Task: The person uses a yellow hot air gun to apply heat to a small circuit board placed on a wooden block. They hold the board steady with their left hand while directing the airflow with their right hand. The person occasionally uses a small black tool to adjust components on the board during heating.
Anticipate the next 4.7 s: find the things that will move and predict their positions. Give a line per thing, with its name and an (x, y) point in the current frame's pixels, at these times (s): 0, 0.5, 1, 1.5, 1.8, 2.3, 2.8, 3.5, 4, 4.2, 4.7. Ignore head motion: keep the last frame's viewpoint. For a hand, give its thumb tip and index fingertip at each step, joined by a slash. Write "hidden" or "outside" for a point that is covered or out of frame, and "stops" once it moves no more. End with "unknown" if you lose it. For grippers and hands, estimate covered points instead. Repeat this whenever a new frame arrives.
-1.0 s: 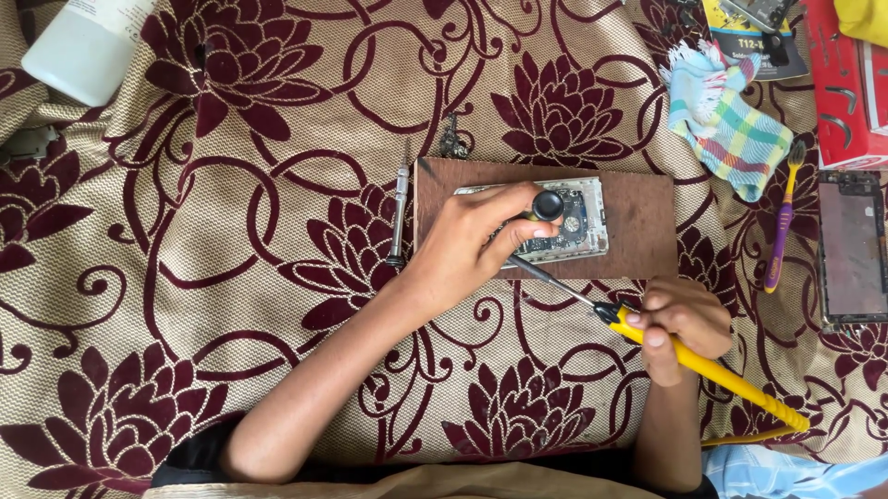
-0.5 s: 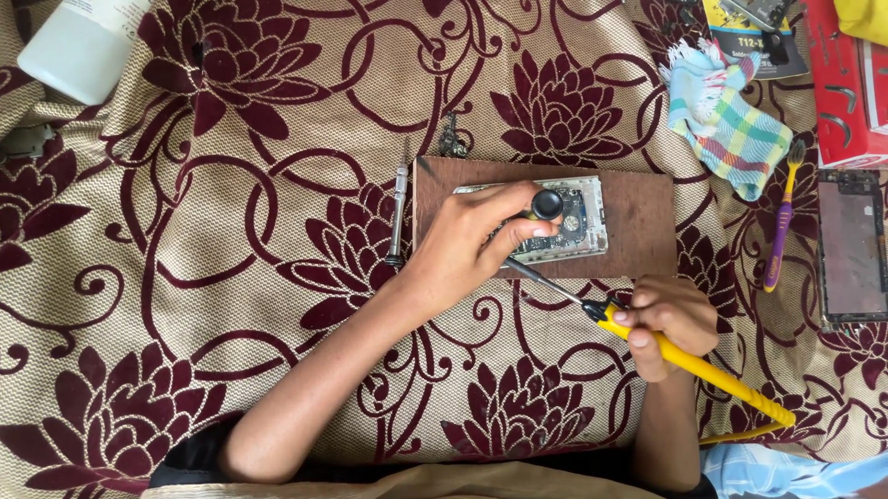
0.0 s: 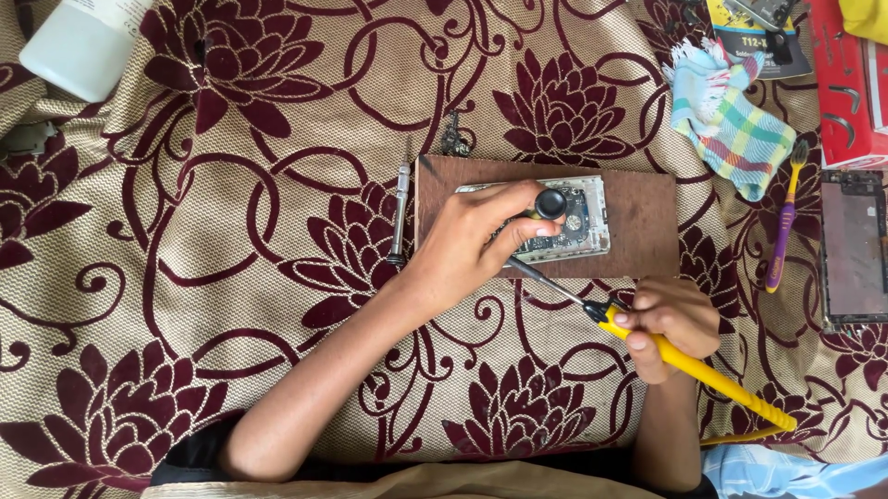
yellow soldering iron: (673, 355) (672, 357) (665, 350) (660, 349) (671, 354) (691, 357) stops
right hand: (636, 334)/(644, 334) (632, 332)/(647, 335) (626, 331)/(636, 327) (616, 337)/(616, 318) (636, 343)/(630, 320) (666, 323)/(664, 327) stops

